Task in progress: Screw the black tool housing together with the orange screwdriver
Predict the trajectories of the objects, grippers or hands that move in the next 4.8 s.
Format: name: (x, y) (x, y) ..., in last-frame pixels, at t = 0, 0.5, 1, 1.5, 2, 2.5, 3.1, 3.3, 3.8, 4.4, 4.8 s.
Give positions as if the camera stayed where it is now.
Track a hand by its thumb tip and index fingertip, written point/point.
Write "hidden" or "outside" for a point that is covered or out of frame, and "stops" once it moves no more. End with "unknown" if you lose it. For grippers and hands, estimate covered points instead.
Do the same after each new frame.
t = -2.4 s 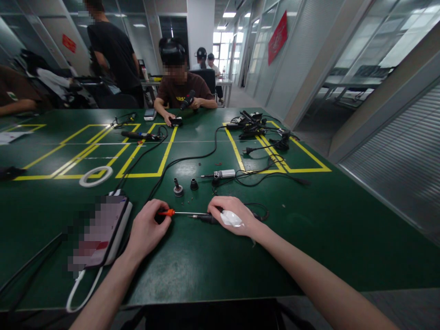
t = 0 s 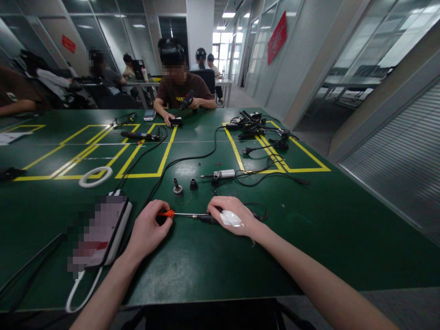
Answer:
left hand: (168, 217)/(168, 215) (170, 216)/(170, 217) (170, 217)/(172, 215) (170, 216)/(171, 216) (170, 216)/(171, 216) (171, 217)/(172, 214) (173, 215)/(173, 214) (172, 215)/(173, 214) (171, 213)/(170, 215) (174, 211)/(166, 213) (173, 209)/(166, 210)

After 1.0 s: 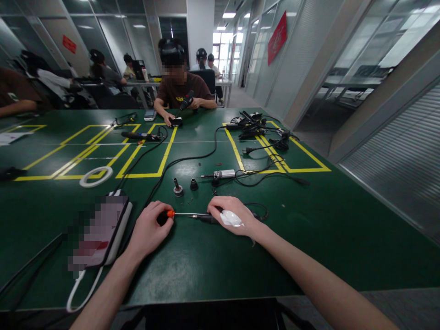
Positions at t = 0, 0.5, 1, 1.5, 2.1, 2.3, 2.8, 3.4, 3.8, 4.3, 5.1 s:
left hand: (170, 216)/(173, 215) (170, 216)/(171, 216) (171, 216)/(172, 216) (171, 216)/(172, 214) (173, 215)/(173, 214) (172, 215)/(173, 214) (172, 213)/(170, 215) (175, 211)/(166, 213) (174, 208)/(166, 210) (171, 204)/(163, 205) (166, 200)/(160, 203)

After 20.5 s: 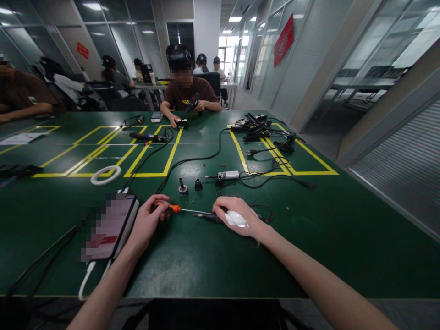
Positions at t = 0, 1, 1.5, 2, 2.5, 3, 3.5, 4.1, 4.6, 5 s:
left hand: (170, 203)/(168, 201) (170, 202)/(169, 198) (173, 199)/(169, 206) (171, 203)/(169, 202) (174, 201)/(167, 207) (172, 204)/(168, 202) (174, 199)/(168, 204) (171, 204)/(168, 206) (172, 203)/(166, 207) (175, 199)/(166, 210)

